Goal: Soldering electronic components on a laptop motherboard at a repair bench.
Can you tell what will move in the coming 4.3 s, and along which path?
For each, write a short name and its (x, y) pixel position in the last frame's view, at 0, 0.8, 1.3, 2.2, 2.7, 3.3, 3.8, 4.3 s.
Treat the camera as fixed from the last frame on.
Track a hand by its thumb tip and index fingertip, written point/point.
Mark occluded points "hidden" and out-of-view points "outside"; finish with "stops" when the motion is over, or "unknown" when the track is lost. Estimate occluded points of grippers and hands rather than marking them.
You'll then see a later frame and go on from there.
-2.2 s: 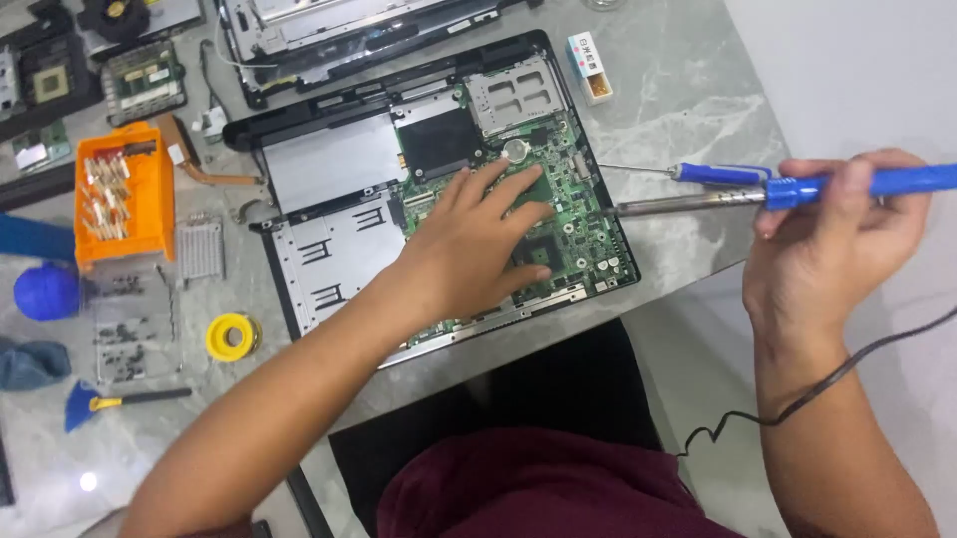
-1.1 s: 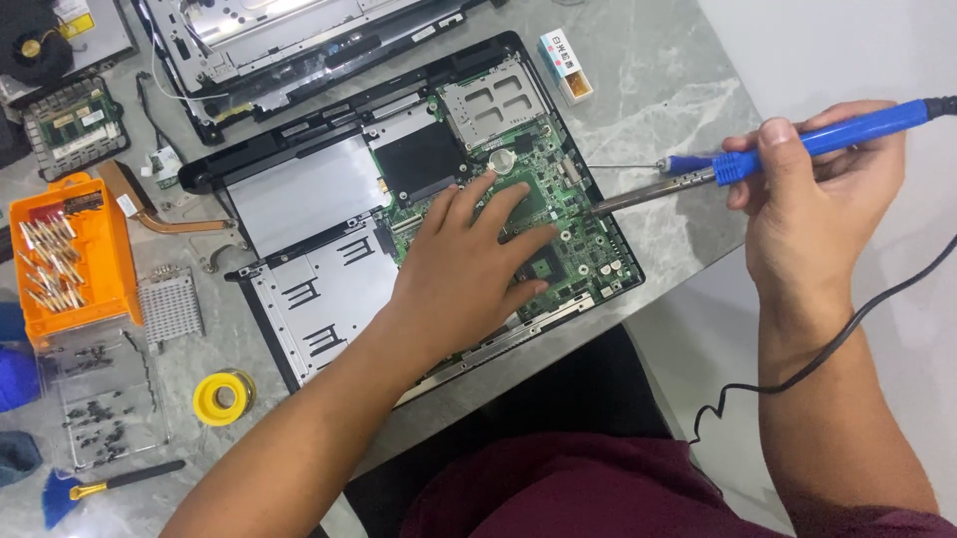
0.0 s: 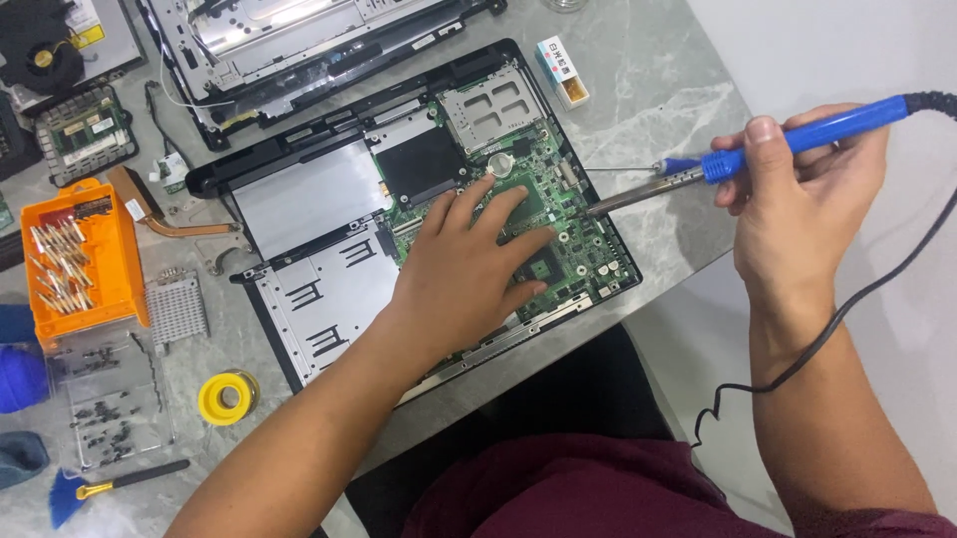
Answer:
blue-handled soldering iron: (725, 164) (724, 165) (724, 171) (726, 180) (725, 183) (728, 182) (736, 184) (729, 179)
right hand: (764, 113)/(797, 126) (759, 117)/(799, 127) (764, 124)/(803, 138) (770, 136)/(824, 142) (767, 139)/(821, 145) (769, 136)/(819, 146) (784, 137)/(835, 152) (774, 134)/(823, 143)

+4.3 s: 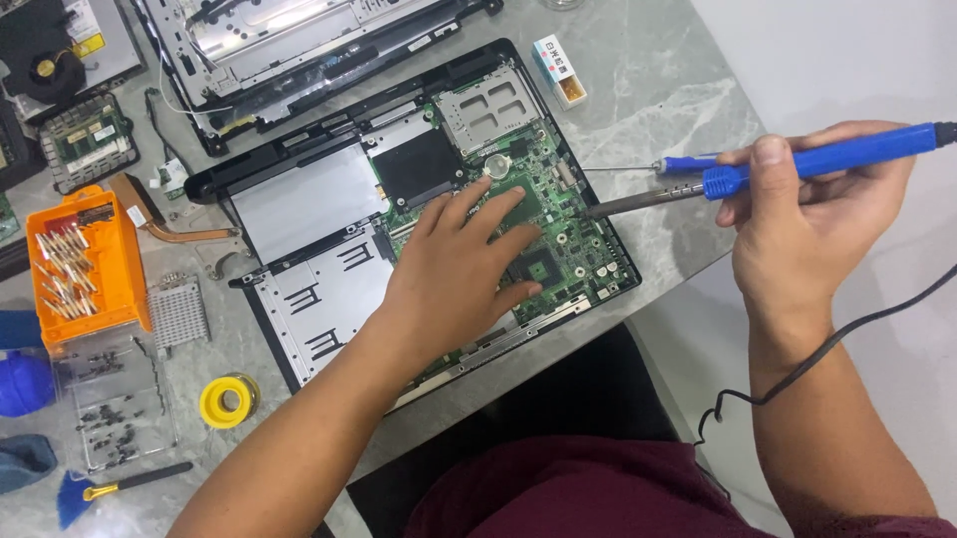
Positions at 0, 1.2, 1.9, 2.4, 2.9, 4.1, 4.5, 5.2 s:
right hand: (772, 133)/(822, 142) (775, 141)/(828, 152) (780, 136)/(832, 149) (766, 130)/(825, 146) (742, 121)/(821, 134) (783, 97)/(826, 138) stops

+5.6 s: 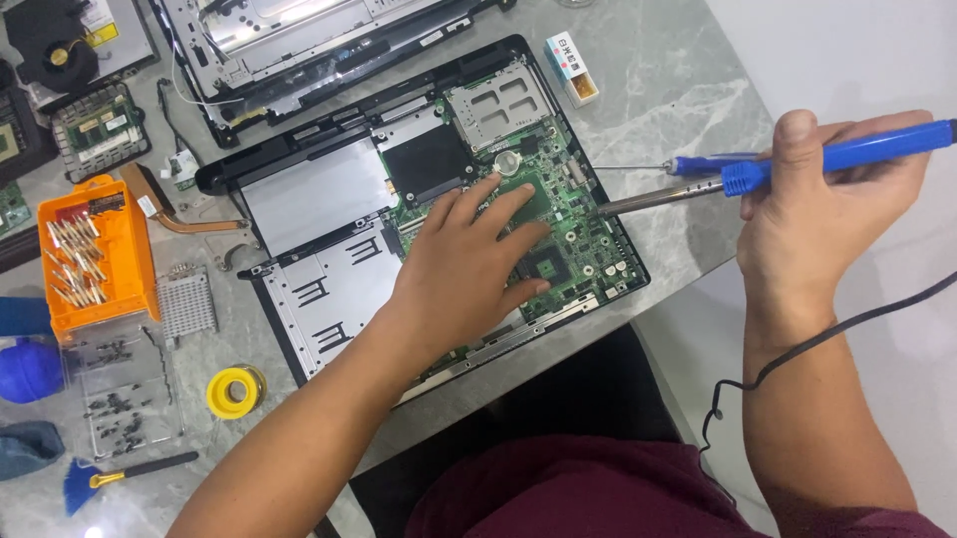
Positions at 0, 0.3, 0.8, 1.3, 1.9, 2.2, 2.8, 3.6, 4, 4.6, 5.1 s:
blue-handled soldering iron: (746, 176) (744, 178) (741, 174) (738, 166) (733, 154) (730, 151) (756, 175) (746, 170) stops
right hand: (803, 105)/(843, 145) (799, 109)/(843, 144) (797, 101)/(836, 140) (796, 91)/(831, 128) (788, 73)/(824, 107) (777, 69)/(818, 103) (796, 105)/(838, 131) (783, 99)/(828, 131) (775, 102)/(813, 134) (784, 94)/(817, 132) (786, 98)/(826, 133)

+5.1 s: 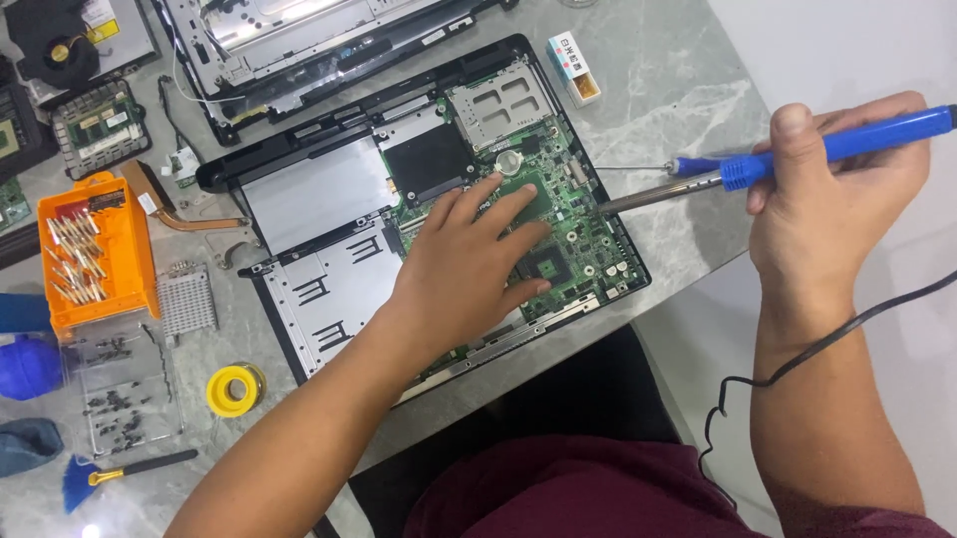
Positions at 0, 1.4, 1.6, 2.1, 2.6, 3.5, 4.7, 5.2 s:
blue-handled soldering iron: (745, 170) (737, 152) (731, 138) (748, 152) (731, 163) (714, 156) (708, 170) (713, 176)
right hand: (790, 98)/(830, 135) (778, 65)/(821, 105) (769, 51)/(803, 90) (796, 60)/(835, 96) (768, 87)/(819, 115) (753, 91)/(803, 118) (746, 114)/(803, 125) (743, 115)/(808, 129)

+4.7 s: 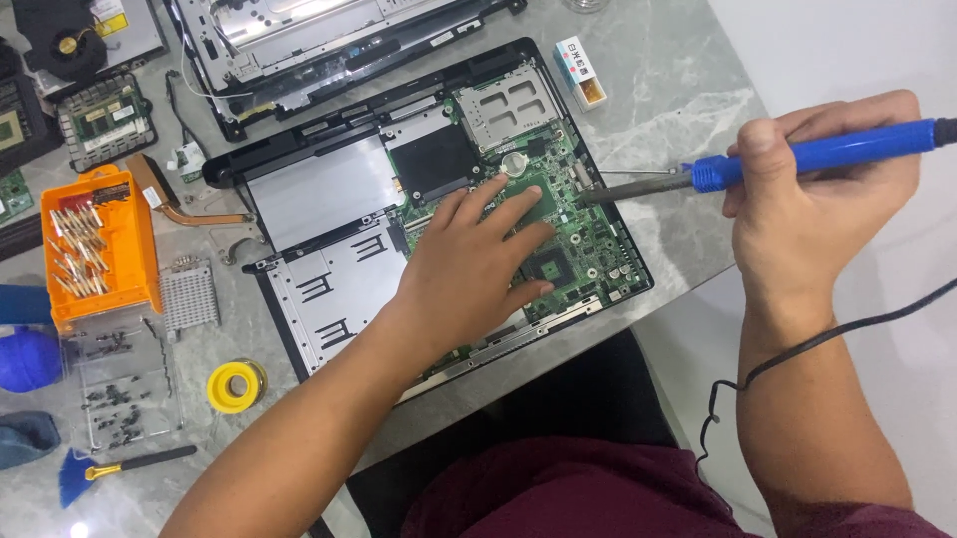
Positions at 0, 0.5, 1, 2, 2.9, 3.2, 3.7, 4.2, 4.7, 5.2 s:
blue-handled soldering iron: (716, 173) (720, 180) (722, 179) (718, 179) (713, 182) (734, 176) (789, 163) (829, 200) (896, 229) (885, 240)
laptop base with green motherboard: (440, 217) (440, 217) (440, 217) (440, 217) (440, 217) (440, 217) (440, 217) (440, 217) (433, 225) (426, 241)
left hand: (550, 289)/(549, 232) (550, 289)/(549, 233) (551, 289)/(549, 232) (550, 289)/(549, 233) (550, 289)/(551, 230) (550, 289)/(549, 232) (552, 286)/(549, 230) (582, 329)/(584, 281) (612, 327)/(607, 299) (602, 361)/(590, 353)
right hand: (755, 119)/(810, 132) (752, 120)/(815, 135) (756, 118)/(818, 134) (750, 112)/(810, 136) (741, 118)/(809, 140) (772, 105)/(833, 138) (877, 94)/(882, 129) (899, 182)/(906, 192) outside outside

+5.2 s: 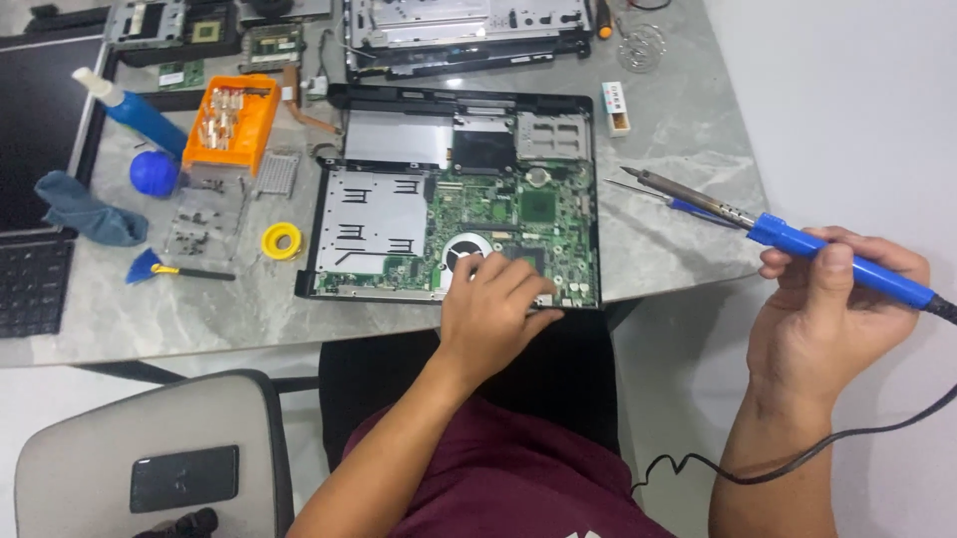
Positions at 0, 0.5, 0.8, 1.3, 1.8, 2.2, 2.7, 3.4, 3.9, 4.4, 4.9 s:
blue-handled soldering iron: (781, 235) (762, 236) (784, 221) (754, 222) (756, 228) (781, 230) (767, 238) (677, 217) (584, 175) (487, 147) (482, 170)
laptop base with green motherboard: (456, 200) (475, 228) (467, 231) (467, 229) (461, 232) (467, 234) (470, 205) (486, 195) (486, 182) (471, 184) (476, 195)
left hand: (558, 309)/(549, 291) (563, 357)/(551, 337) (571, 357)/(558, 347) (530, 326)/(503, 375) (532, 330)/(508, 379) (515, 356)/(529, 340) (406, 299)/(366, 307) (399, 267)/(407, 276) (377, 250)/(356, 207) (355, 217)/(354, 180) (364, 241)/(343, 203)
right hand: (838, 243)/(859, 249) (817, 241)/(835, 245) (845, 225)/(848, 233) (810, 224)/(802, 236) (805, 230)/(797, 238) (839, 236)/(826, 243) (828, 243)/(809, 250) (733, 198)/(721, 216) (597, 122)/(615, 120) (476, 98)/(493, 90) (471, 121)/(489, 111)

